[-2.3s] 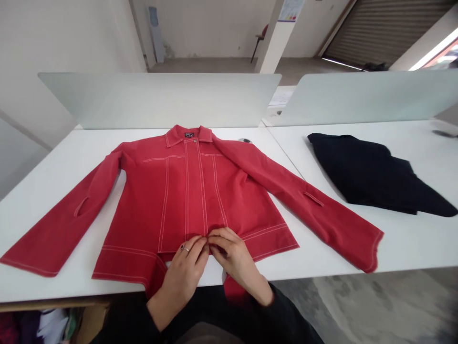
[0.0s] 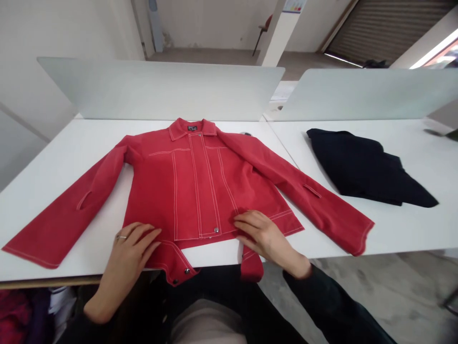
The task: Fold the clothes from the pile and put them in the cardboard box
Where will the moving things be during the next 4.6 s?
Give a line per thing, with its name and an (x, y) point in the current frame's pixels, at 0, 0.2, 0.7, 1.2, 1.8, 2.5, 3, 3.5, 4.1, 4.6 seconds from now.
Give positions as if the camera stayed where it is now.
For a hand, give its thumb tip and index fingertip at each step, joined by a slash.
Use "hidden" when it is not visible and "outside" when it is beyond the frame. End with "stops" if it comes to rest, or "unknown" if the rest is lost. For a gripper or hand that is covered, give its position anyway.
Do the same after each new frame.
left hand: (157, 243)/(161, 230) (170, 240)/(174, 234) (151, 271)/(170, 253) (161, 238)/(168, 232) (185, 264)/(206, 242) (162, 265)/(170, 244) (183, 267)/(199, 256) (186, 284)/(203, 266) (229, 273)/(233, 256) (210, 251)/(211, 233)
right hand: (237, 234)/(230, 225) (225, 232)/(217, 228) (275, 259)/(263, 260) (257, 290)/(252, 289) (216, 317)/(216, 285) (198, 269)/(186, 260) (264, 270)/(262, 278) (243, 271)/(253, 275) (252, 279)/(247, 277) (259, 250)/(254, 254)

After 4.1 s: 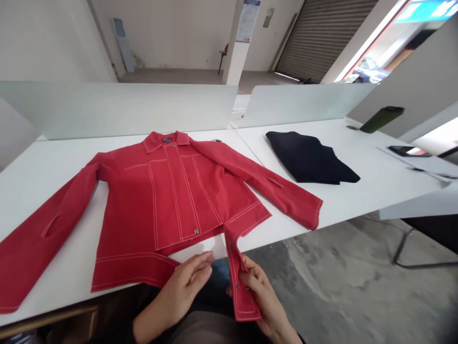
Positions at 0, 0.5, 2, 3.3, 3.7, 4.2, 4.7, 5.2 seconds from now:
left hand: (211, 268)/(215, 253) (193, 253)/(193, 236) (198, 256)/(203, 251) (202, 235)/(210, 235) (216, 235)/(208, 239) (214, 234)/(209, 239) (209, 263)/(211, 250) (211, 246)/(212, 244)
right hand: (232, 270)/(229, 270) (233, 241)/(231, 246) (227, 256)/(221, 251) (211, 235)/(211, 238) (212, 232)/(216, 236) (220, 236)/(218, 237) (216, 251)/(213, 249) (218, 242)/(214, 245)

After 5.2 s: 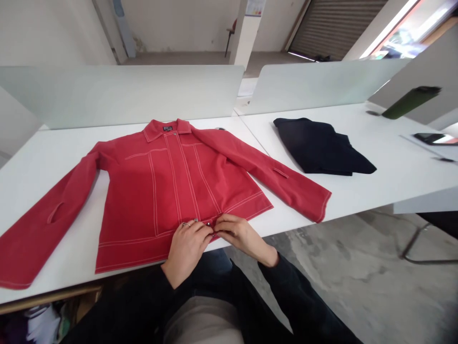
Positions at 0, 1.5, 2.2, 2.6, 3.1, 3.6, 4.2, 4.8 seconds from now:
left hand: (210, 236)/(211, 234) (171, 259)/(171, 253) (176, 244)/(184, 245) (178, 247)/(182, 248) (176, 250)/(180, 253) (172, 243)/(179, 236) (175, 236)/(179, 238) (177, 230)/(180, 233)
right hand: (216, 232)/(212, 234) (183, 259)/(179, 252) (185, 248)/(185, 249) (181, 248)/(185, 251) (181, 247)/(184, 248) (188, 241)/(183, 239) (186, 244)/(182, 247) (179, 239)/(177, 241)

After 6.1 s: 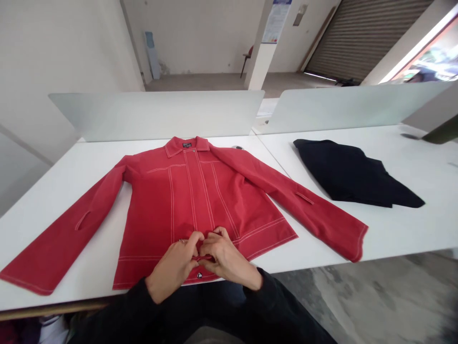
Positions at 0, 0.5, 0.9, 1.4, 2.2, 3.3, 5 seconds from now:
red jacket with white stitching: (198, 199) (198, 197) (189, 207) (189, 211) (200, 189) (197, 195) (202, 190)
left hand: (194, 260)/(203, 245) (145, 227)/(147, 218) (116, 233)/(126, 227) (194, 174)/(197, 167) (198, 130)/(196, 132) (166, 147)/(162, 140) (232, 145)/(230, 147)
right hand: (200, 262)/(206, 265) (259, 214)/(254, 209) (276, 234)/(268, 228) (345, 230)/(341, 223) (352, 159)/(345, 160) (241, 149)/(239, 146) (385, 164)/(378, 168)

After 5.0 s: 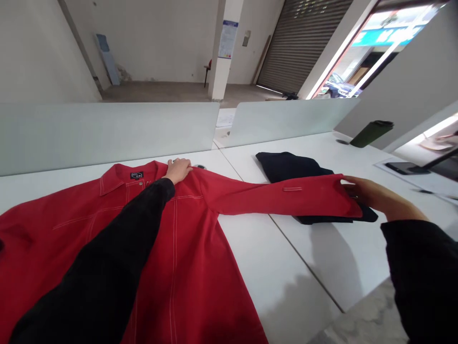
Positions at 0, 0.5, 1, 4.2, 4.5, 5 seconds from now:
red jacket with white stitching: (143, 250) (142, 248) (134, 259) (139, 243) (136, 246) (137, 246)
left hand: (191, 167)/(190, 169) (186, 167)/(188, 163) (205, 180)/(208, 173) (222, 182)/(219, 173) (246, 195)/(244, 183) (272, 232)/(266, 211)
right hand: (339, 181)/(333, 185) (329, 176)/(332, 174) (257, 293)/(253, 296) (330, 200)/(331, 194) (328, 193)/(335, 201) (330, 192)/(329, 193)

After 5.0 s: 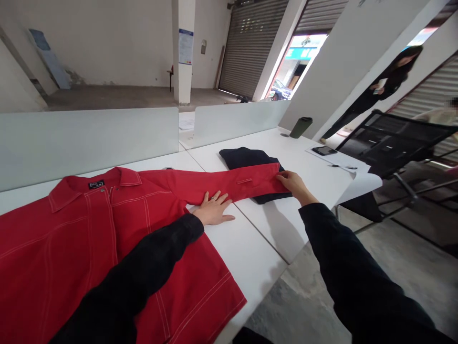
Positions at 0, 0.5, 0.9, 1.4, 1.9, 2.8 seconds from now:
red jacket with white stitching: (107, 260) (106, 261) (108, 258) (107, 264) (119, 268) (145, 254)
left hand: (236, 217)/(231, 200) (235, 218)/(233, 201) (237, 213)/(230, 196) (232, 212)/(230, 200) (122, 210)/(131, 201) (16, 250)/(13, 234)
right hand: (276, 177)/(276, 177) (276, 174)/(282, 172) (263, 188)/(266, 180) (268, 181)/(275, 183) (185, 119)/(191, 117) (176, 205)/(166, 194)

